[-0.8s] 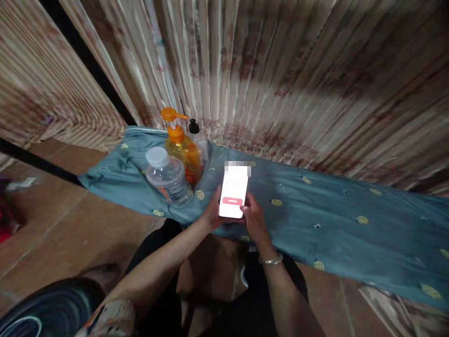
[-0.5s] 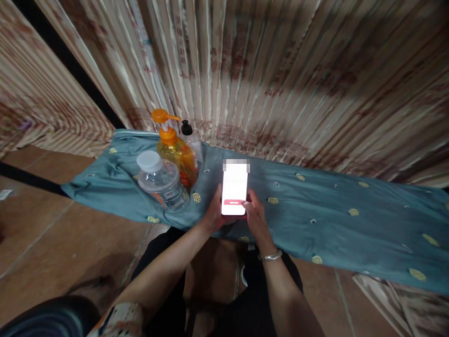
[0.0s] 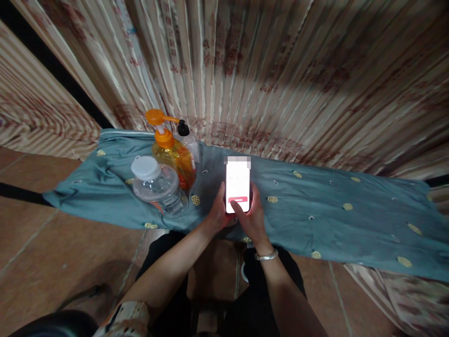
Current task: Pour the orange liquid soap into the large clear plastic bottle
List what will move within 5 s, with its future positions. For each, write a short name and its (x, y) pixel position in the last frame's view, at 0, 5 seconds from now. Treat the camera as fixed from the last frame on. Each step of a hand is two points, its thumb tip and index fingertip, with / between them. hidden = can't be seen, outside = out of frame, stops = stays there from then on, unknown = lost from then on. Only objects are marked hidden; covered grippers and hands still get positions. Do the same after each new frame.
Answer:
smartphone: (238, 186) (388, 227)
right hand: (228, 200)/(244, 182) (240, 196)/(243, 189)

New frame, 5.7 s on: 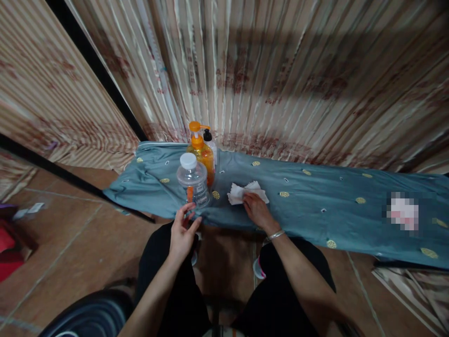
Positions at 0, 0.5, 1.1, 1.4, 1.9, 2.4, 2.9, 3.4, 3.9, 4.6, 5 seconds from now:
large clear plastic bottle: (193, 183) (197, 179) (201, 183) (200, 183) (200, 181) (200, 180) (200, 181) (201, 181) (204, 182) stops
left hand: (200, 215)/(192, 205) (211, 187)/(175, 162) (211, 190)/(193, 175) stops
right hand: (244, 204)/(239, 204) (232, 198)/(231, 189) (175, 162)/(193, 158) (177, 170)/(191, 161) (184, 171)/(190, 163) (182, 161)/(194, 153) (191, 162)/(191, 160) (187, 165)/(191, 164) (189, 163)/(198, 160) (190, 167)/(192, 163) (189, 168)/(193, 166)

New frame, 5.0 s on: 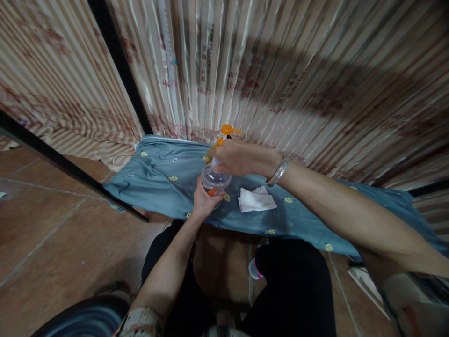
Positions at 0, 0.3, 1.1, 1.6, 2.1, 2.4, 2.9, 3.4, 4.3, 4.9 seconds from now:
white bottle cap: (217, 162) (217, 161) (216, 159) (265, 199) (306, 212) (307, 219) (314, 216) stops
orange soap bottle: (213, 153) (213, 153) (213, 153) (213, 153) (213, 153) (213, 153) (213, 153) (213, 155) (276, 168) (268, 208)
orange pump dispenser with tube: (226, 134) (226, 134) (226, 134) (226, 134) (226, 134) (226, 134) (226, 134) (216, 135) (309, 135) (298, 171)
left hand: (224, 193)/(208, 177) (224, 193)/(208, 177) (224, 193)/(207, 176) (221, 191)/(206, 177) (221, 191)/(203, 177) (222, 192)/(204, 178) (222, 193)/(204, 175) (223, 194)/(196, 169) (257, 234)/(240, 200) (265, 233)/(250, 205)
right hand: (212, 168)/(215, 166) (210, 166)/(215, 165) (210, 163)/(211, 163) (255, 203)/(255, 199) (296, 206)/(298, 211) (300, 216)/(301, 216) (245, 170)/(248, 156) (213, 151)/(213, 144) (275, 147)/(276, 140) (273, 183)/(268, 176)

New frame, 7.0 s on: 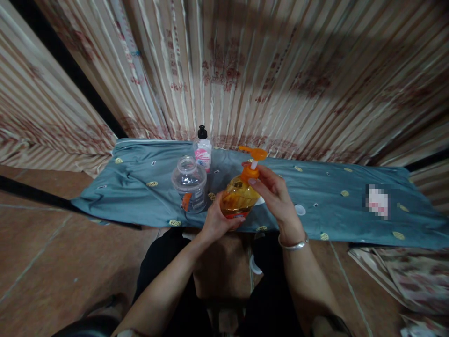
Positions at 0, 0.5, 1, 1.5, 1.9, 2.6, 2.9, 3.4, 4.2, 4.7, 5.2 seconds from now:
orange pump dispenser with tube: (255, 163) (254, 163) (255, 164) (257, 165) (260, 168) (261, 166) (261, 167) (261, 166) (387, 119) outside hidden
right hand: (241, 178)/(242, 169) (245, 177)/(245, 169) (247, 179)/(246, 168) (246, 182)/(245, 169) (246, 184)/(246, 178) (240, 183)/(248, 169) (243, 184)/(244, 172) (248, 181)/(248, 174) (352, 140)/(339, 127) outside/(437, 116) unknown

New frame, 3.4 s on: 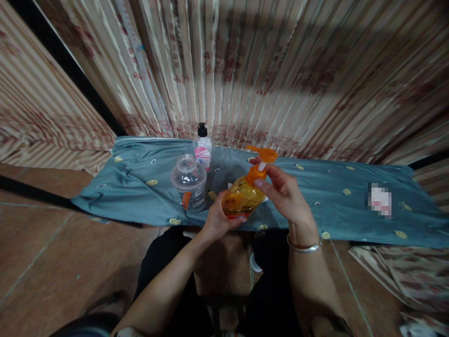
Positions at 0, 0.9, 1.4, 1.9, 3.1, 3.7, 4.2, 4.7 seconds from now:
orange soap bottle: (243, 197) (244, 196) (244, 197) (243, 196) (241, 202) (259, 203) (265, 175) (268, 173)
orange pump dispenser with tube: (262, 165) (397, 114) outside hidden (288, 176) stops
left hand: (247, 220)/(233, 193) (246, 220)/(234, 193) (246, 219)/(233, 193) (244, 219)/(231, 193) (249, 223)/(233, 196) (249, 239)/(226, 197) (200, 204)/(170, 185) (201, 202)/(184, 190)
right hand: (248, 180)/(249, 172) (359, 137)/(344, 124) outside unknown

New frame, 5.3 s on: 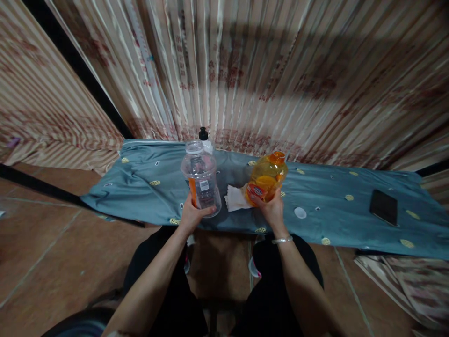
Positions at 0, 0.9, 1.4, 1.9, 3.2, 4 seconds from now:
large clear plastic bottle: (201, 182) (210, 184) (216, 189) (222, 196) (219, 190) (214, 185)
orange soap bottle: (267, 179) (261, 181) (260, 182) (260, 182) (260, 182) (257, 175)
left hand: (217, 206)/(203, 191) (223, 211)/(207, 194) (225, 220)/(211, 201) (226, 228)/(215, 203) (201, 198)/(211, 199) (195, 194)/(205, 194)
right hand: (250, 192)/(266, 187) (245, 194)/(259, 189) (259, 205)/(270, 198) (203, 211)/(221, 178) (260, 195)/(292, 174) (245, 186)/(258, 170)

